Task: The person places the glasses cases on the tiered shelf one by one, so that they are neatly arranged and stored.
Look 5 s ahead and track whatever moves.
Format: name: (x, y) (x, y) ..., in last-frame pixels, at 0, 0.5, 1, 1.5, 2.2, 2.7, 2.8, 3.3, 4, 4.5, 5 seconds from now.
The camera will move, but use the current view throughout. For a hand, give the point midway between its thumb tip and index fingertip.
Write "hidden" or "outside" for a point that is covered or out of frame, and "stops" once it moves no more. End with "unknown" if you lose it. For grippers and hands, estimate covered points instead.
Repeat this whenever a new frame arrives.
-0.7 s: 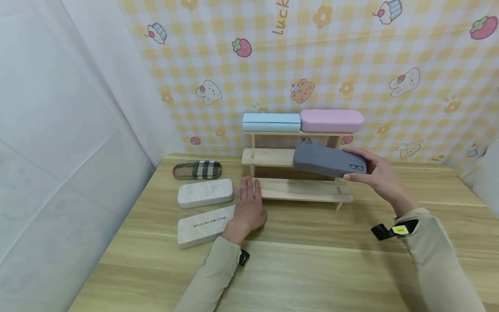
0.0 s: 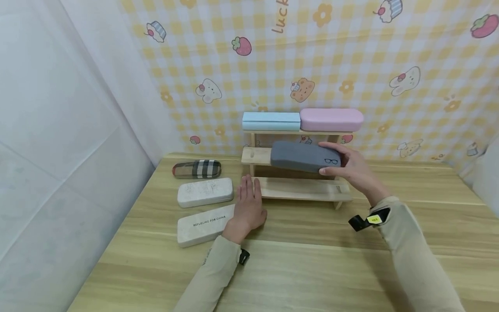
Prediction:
gray glasses case with glasses logo: (306, 156) (289, 153) (280, 152) (275, 151) (271, 152) stops
right hand: (318, 156) (301, 152) (292, 150) (284, 149) (280, 149) stops

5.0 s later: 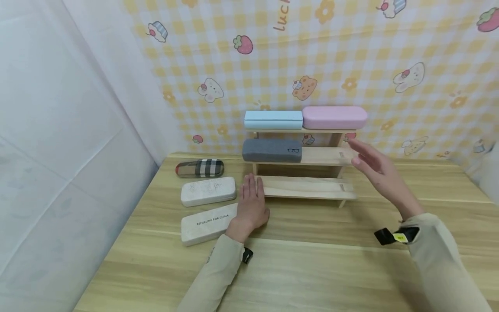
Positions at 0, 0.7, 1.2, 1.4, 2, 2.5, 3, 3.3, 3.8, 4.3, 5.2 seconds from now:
left hand: (262, 193) (262, 193) (261, 192) (262, 192) (251, 196) (194, 214) (170, 188) (165, 175) (169, 168) (177, 167) (181, 168)
right hand: (351, 149) (352, 177) (339, 183) stops

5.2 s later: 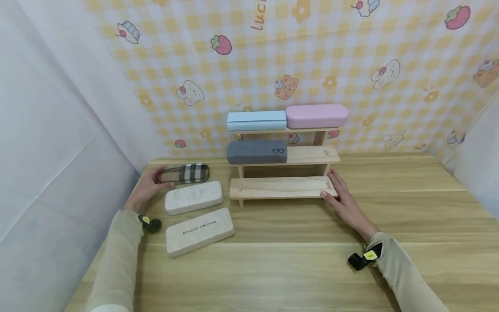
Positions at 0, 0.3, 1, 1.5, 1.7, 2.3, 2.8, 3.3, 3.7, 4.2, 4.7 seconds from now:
plaid glasses case: (184, 174) (184, 173) (186, 174) (183, 171) (182, 169) (177, 156) (184, 154) (208, 158) (222, 156) (248, 157) (267, 153)
left hand: (164, 175) (164, 174) (166, 175) (164, 175) (162, 172) (153, 160) (161, 157) (185, 158) (198, 157) (224, 157) (243, 152)

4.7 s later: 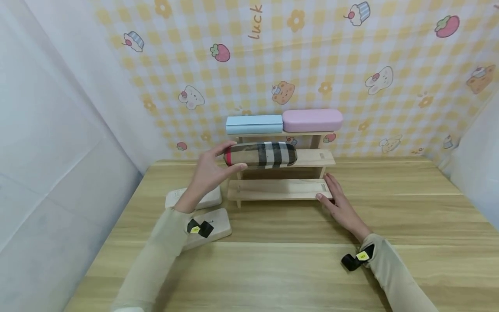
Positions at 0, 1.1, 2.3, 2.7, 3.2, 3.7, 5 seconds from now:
plaid glasses case: (260, 155) (304, 155) (311, 152) (312, 152) (312, 152) stops
left hand: (239, 154) (288, 153) (297, 147) (296, 149) (296, 148) (297, 149) (296, 152)

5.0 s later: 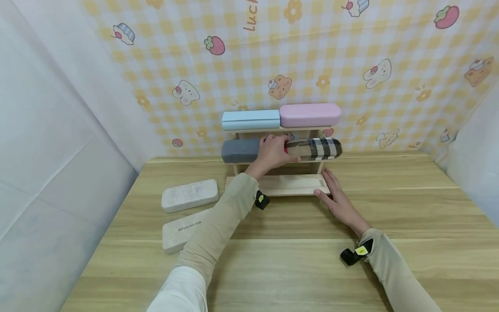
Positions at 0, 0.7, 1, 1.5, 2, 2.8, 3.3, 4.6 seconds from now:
left hand: (293, 148) (293, 146) (291, 144) (256, 146) (181, 168) (171, 187) (173, 191) (175, 197)

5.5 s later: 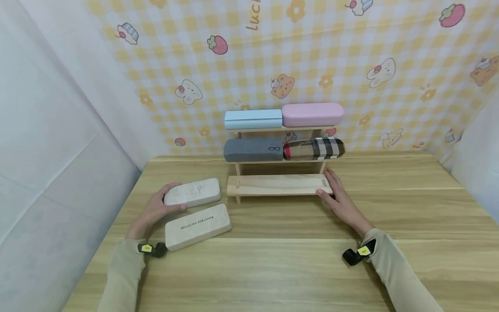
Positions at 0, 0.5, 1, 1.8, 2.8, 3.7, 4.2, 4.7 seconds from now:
white glasses case with line drawing: (192, 193) (191, 193) (190, 192) (186, 188) (201, 186) (228, 181) (242, 181) (247, 179)
left hand: (178, 196) (178, 196) (176, 195) (172, 190) (184, 185) (212, 179) (227, 177) (232, 178)

